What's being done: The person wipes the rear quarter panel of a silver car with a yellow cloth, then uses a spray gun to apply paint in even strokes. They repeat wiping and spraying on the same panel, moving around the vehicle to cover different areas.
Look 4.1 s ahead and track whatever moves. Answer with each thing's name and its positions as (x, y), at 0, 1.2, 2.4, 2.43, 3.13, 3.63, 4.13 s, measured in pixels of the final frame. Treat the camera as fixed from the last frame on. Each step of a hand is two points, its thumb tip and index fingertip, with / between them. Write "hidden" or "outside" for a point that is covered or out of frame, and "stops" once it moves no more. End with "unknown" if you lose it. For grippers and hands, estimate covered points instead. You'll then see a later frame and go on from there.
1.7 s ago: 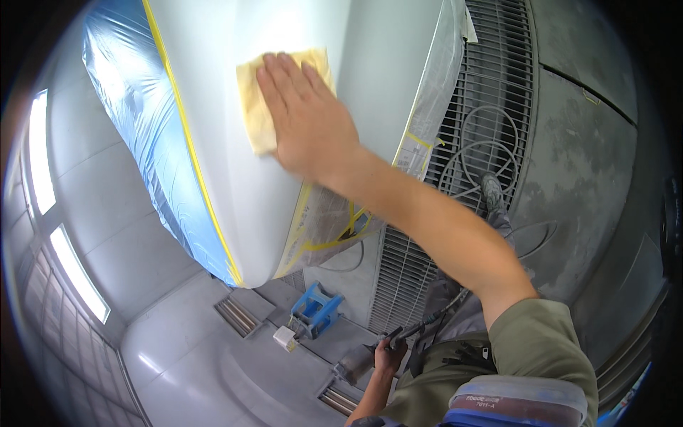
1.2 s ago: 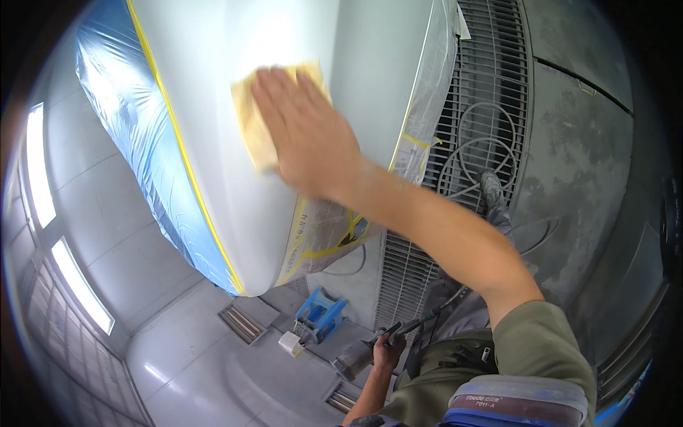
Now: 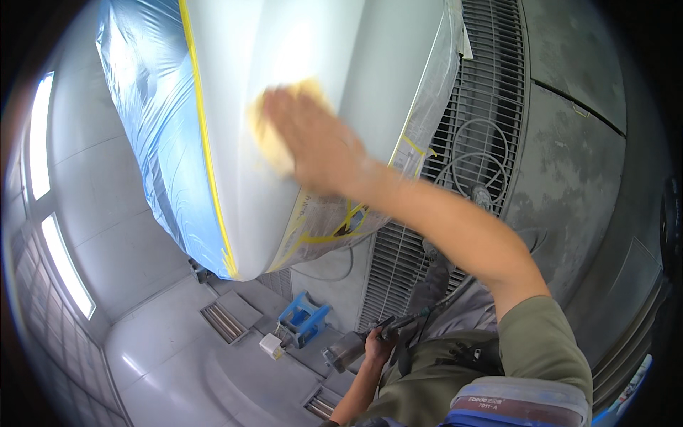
yellow wiping cloth: (284, 123) (416, 292) (597, 189) (599, 178) (599, 122) (594, 134) (601, 109)
paint spray gun with grey cup: (359, 345) (384, 335) (504, 306) (508, 303) (559, 278) (569, 273) (562, 261)
grey air hose: (448, 298) (476, 298) (542, 218) (548, 212) (596, 185) (595, 186) (602, 174)
left hand: (380, 328)/(387, 330) (408, 319)/(417, 314) (507, 282)/(512, 277) (514, 277)/(518, 273) (569, 250)/(567, 252) (574, 247)/(572, 248) (572, 232)/(572, 234)
right hand: (277, 156)/(266, 98) (416, 269)/(388, 271) (599, 169)/(587, 184) (600, 155)/(590, 171) (598, 107)/(593, 122) (594, 121)/(590, 135) (602, 97)/(597, 111)

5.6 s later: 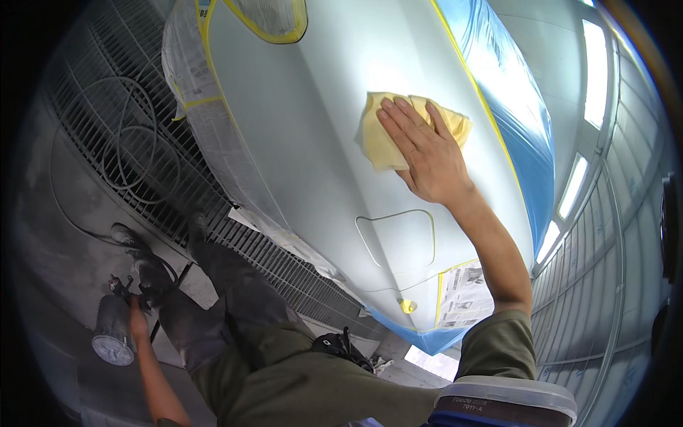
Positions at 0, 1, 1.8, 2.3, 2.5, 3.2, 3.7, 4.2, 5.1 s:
yellow wiping cloth: (408, 128) (403, 131) (398, 150) (412, 203) (372, 265) (322, 295) (248, 249) (304, 213) (353, 66)
paint spray gun with grey cup: (117, 315) (117, 307) (123, 302) (125, 296) (122, 289) (87, 256) hidden hidden hidden
grey air hose: (94, 236) (89, 230) (90, 231) (91, 233) (90, 233) (151, 253) (112, 223) (79, 197) (70, 215)
left hand: (134, 295)/(141, 299) (138, 289)/(141, 291) (142, 285)/(143, 286) (143, 282)/(144, 280) (143, 282)/(142, 279) (111, 248)/(114, 253) (43, 189)/(46, 194) (35, 143)/(36, 152) unknown
right hand: (400, 157)/(380, 108) (394, 157)/(375, 101) (395, 179)/(367, 122) (404, 240)/(393, 183) (375, 290)/(371, 234) (352, 290)/(331, 272) (277, 249)/(262, 234) (333, 210)/(331, 208) (334, 42)/(384, 74)

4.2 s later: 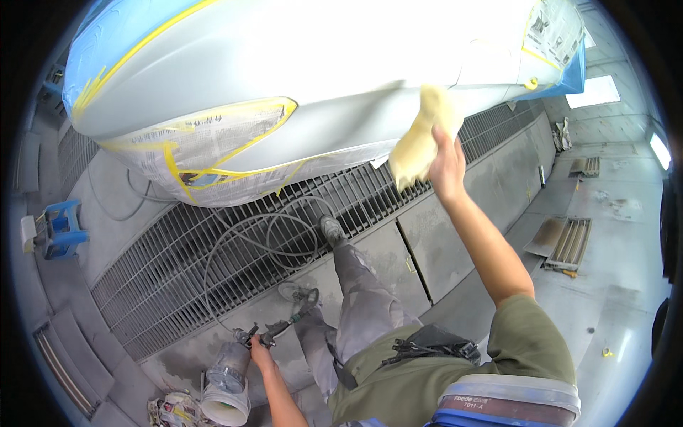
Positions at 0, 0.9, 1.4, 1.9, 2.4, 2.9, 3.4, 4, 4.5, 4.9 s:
yellow wiping cloth: (424, 139) (316, 64) (233, 346) (193, 414) outside hidden hidden hidden hidden hidden
paint spray gun with grey cup: (237, 358) (248, 367) (263, 378) (289, 394) (297, 408) (270, 408) outside outside outside (566, 426)
grey air hose: (309, 299) (318, 312) (313, 314) (287, 350) (252, 390) (230, 399) (209, 420) outside (336, 376) (347, 367)
left hand: (254, 336)/(260, 336) (262, 349)/(269, 349) (273, 357)/(281, 355) (289, 379)/(289, 375) (279, 398)/(283, 392) (250, 402)/(254, 398) outside/(251, 426) outside (313, 383)/(315, 370) (267, 369)/(257, 369)
right hand: (434, 121)/(428, 114) (286, 77)/(330, 38) (212, 341)/(220, 341) (153, 416)/(178, 416) outside unknown

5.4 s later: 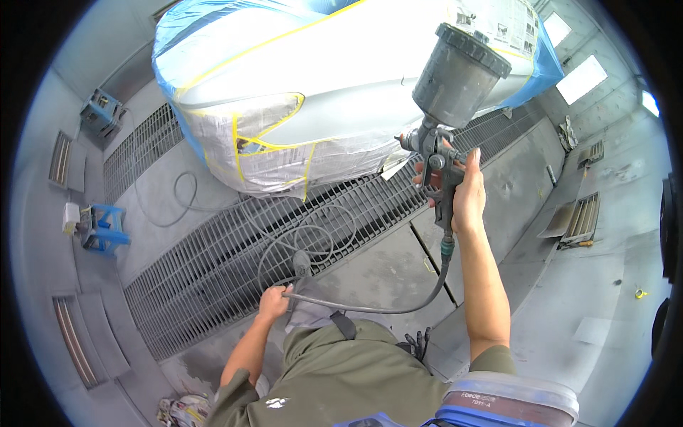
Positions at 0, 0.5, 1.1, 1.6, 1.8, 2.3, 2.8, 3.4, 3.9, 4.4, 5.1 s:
paint spray gun with grey cup: (446, 117) (308, 58) (417, 59) (346, 67) (305, 75) (455, 115) (404, 120) (397, 82) (394, 78) (306, 52) (401, 76)
grey air hose: (379, 311) (347, 276) (387, 266) (354, 282) (339, 288) (357, 278) (310, 281) (336, 270) (332, 266) (297, 274) (354, 263)
left hand: (291, 288)/(285, 297) (267, 275)/(264, 286) (300, 264)/(294, 274) (276, 273)/(271, 280) (269, 276)/(264, 282) (290, 259)/(284, 265) (251, 261)/(245, 264) (275, 262)/(270, 266) (275, 266)/(270, 272) (264, 273)/(260, 276) (283, 262)/(279, 266)
right hand: (477, 147)/(437, 143) (335, 51)/(311, 68) (440, 67)/(412, 78) (369, 74)/(347, 86) (340, 87)/(318, 101) (474, 122)/(451, 117) (430, 131)/(405, 122) (422, 87)/(399, 86) (410, 79)/(381, 85) (321, 70)/(305, 75) (420, 81)/(402, 85)

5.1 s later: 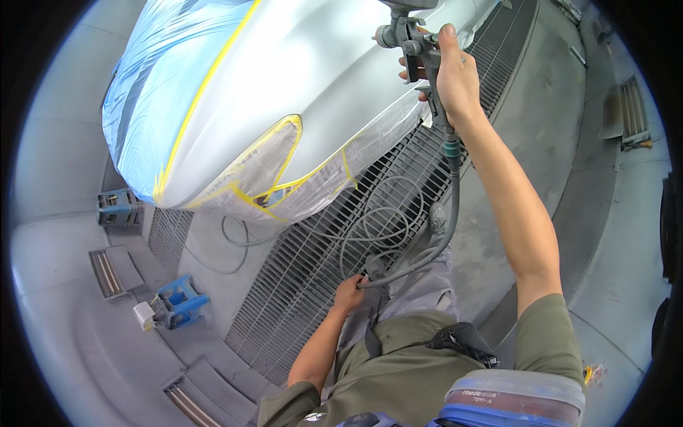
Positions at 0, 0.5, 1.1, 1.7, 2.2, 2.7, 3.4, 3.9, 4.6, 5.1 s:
paint spray gun with grey cup: (411, 30) (200, 120) (450, 20) (409, 39) (521, 24) outside outside outside (531, 12) outside
grey air hose: (438, 250) (412, 256) (451, 238) (427, 242) (482, 209) (496, 176) (543, 125) (535, 130) (500, 123) (490, 104)
left hand: (366, 280)/(363, 283) (358, 285)/(355, 289) (384, 271)/(380, 274) (366, 276)/(362, 276) (412, 224)/(405, 230) (445, 190)/(438, 203) (494, 182)/(487, 182) (495, 169)/(487, 168) (452, 152)/(449, 151) (449, 159)/(447, 163)
right hand: (446, 32)/(415, 40) (243, 107)/(247, 148) (481, 22)/(448, 30) (448, 56)/(411, 64) (536, 38)/(511, 40) outside/(464, 7) outside (544, 7)/(527, 4) (543, 22)/(526, 20) outside/(514, 0)

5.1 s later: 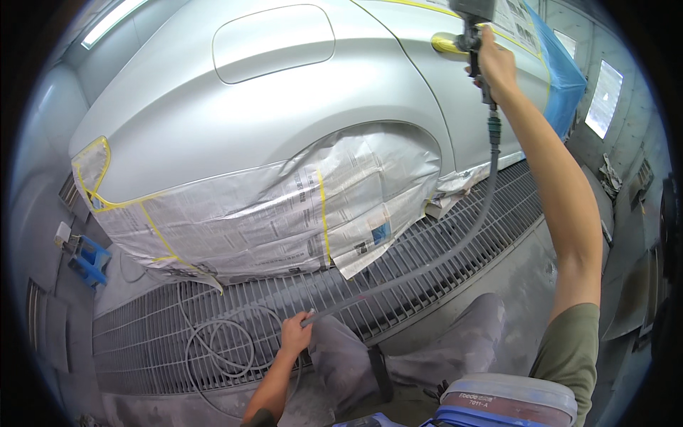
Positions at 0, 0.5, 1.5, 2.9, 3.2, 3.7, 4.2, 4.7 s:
paint spray gun with grey cup: (474, 32) (219, 57) (520, 76) (524, 113) (360, 118) (449, 123) (491, 192) (494, 188)
grey air hose: (427, 267) (396, 290) (466, 267) (457, 295) (425, 331) (416, 329) (415, 342) (463, 312)
left hand: (312, 317)/(309, 321) (297, 332)/(295, 340) (361, 320)/(355, 320) (351, 324)/(347, 324) (323, 332)/(317, 338) (328, 335)/(321, 340) (335, 321)/(325, 327) (397, 287)/(388, 294)
right hand: (482, 25)/(470, 50) (253, 36)/(253, 84) (529, 73)/(516, 87) (531, 123)/(516, 130) (398, 144)/(377, 150) (469, 135)/(440, 136) (495, 203)/(480, 205) (502, 199)/(490, 198)

